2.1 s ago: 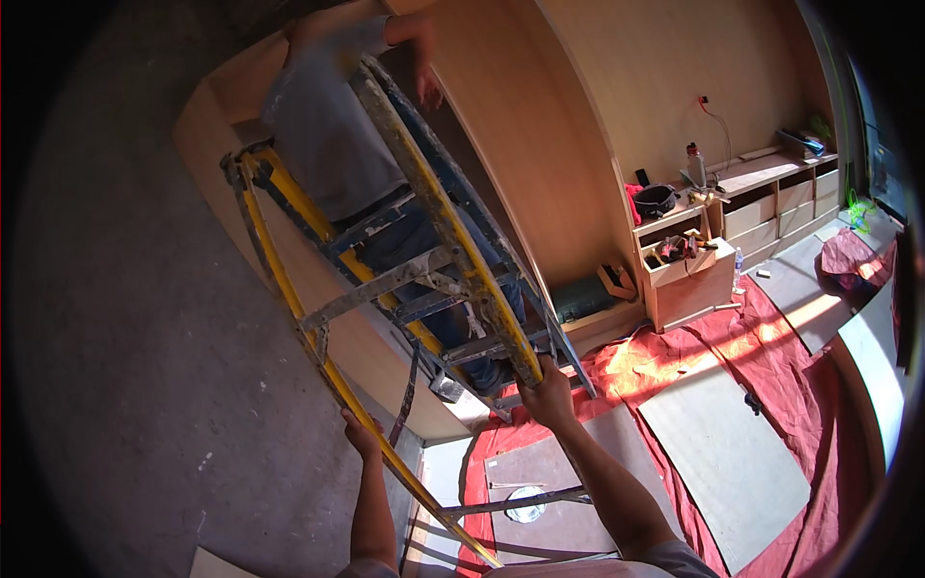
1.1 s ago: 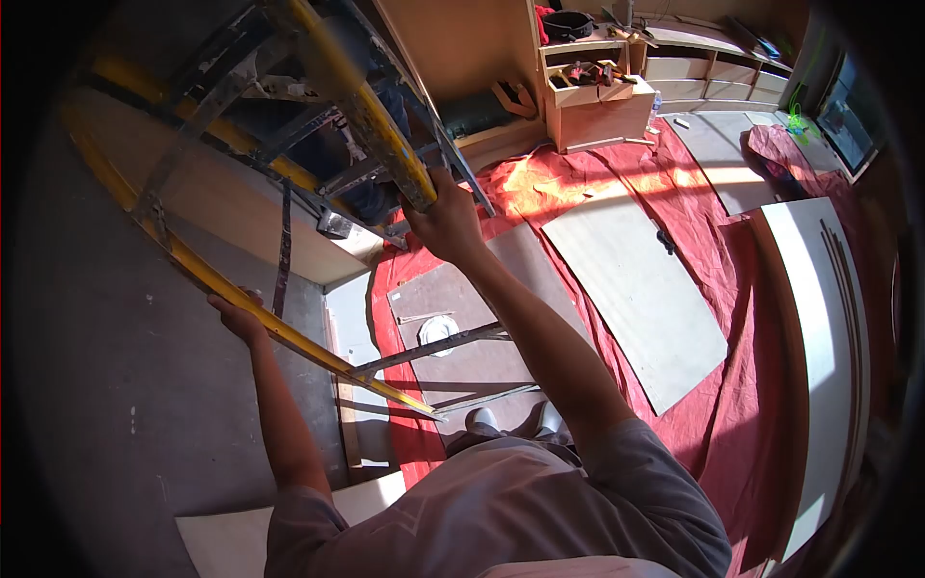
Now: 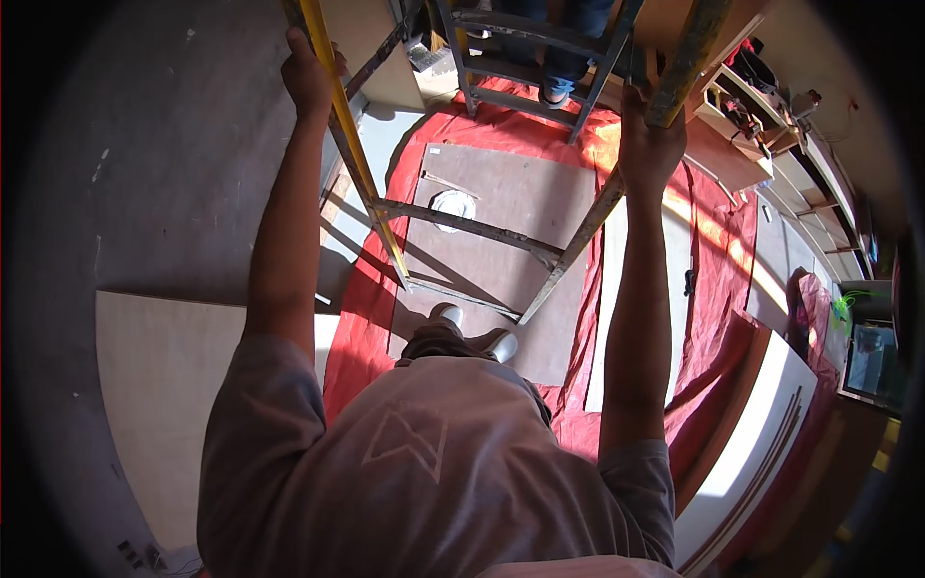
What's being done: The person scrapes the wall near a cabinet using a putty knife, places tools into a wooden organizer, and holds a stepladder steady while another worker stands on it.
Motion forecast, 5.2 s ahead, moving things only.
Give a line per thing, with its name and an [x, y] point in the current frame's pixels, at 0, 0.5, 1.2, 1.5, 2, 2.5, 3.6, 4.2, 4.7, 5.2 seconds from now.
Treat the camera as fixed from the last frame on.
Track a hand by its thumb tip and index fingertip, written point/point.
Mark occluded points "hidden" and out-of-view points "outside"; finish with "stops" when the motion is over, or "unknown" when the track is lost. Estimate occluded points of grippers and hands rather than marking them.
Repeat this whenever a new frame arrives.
left hand: [288, 34]/[336, 50] [289, 34]/[335, 50] [293, 31]/[337, 47] [293, 28]/[338, 44] [294, 28]/[340, 45] [294, 30]/[337, 46] [298, 32]/[337, 47] [307, 48]/[308, 49] [738, 59]/outside [802, 95]/[778, 39]
right hand: [627, 90]/[646, 91] [629, 92]/[651, 81] [624, 90]/[645, 91] [628, 87]/[643, 90] [626, 92]/[647, 86] [626, 92]/[645, 91] [633, 96]/[647, 99] [625, 122]/[660, 96] [639, 382]/[640, 383] [656, 416]/[651, 418]

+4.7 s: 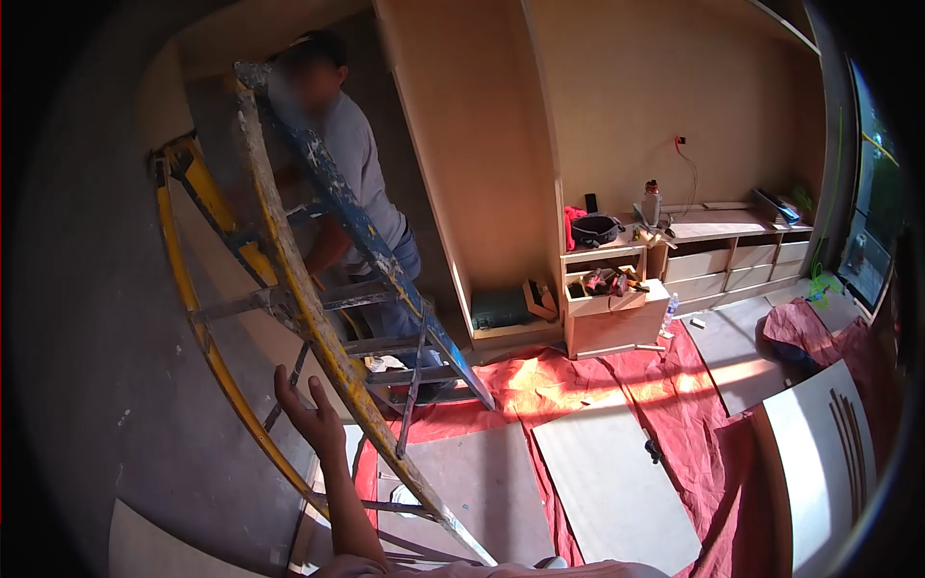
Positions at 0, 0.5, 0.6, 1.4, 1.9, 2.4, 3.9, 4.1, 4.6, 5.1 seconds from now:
yellow and blue stepladder: [325, 301] [325, 301] [325, 301] [325, 301] [325, 301] [325, 301] [325, 301] [325, 301] [325, 301] [362, 347]
left hand: [310, 381]/[283, 368] [389, 338]/[340, 334] [421, 324]/[375, 314] [621, 422]/[617, 424] [608, 404]/[604, 407] [597, 418]/[591, 421] [526, 441]/[519, 464] [483, 456]/[476, 487] [366, 392]/[328, 418] [341, 371]/[341, 388]
right hand: [593, 571]/[599, 570] outside outside [667, 522]/[665, 529] [645, 547]/[639, 554] [696, 496]/[694, 501] [606, 314]/[607, 316] [555, 300]/[554, 302] [407, 254]/[398, 243] [372, 247]/[367, 246]

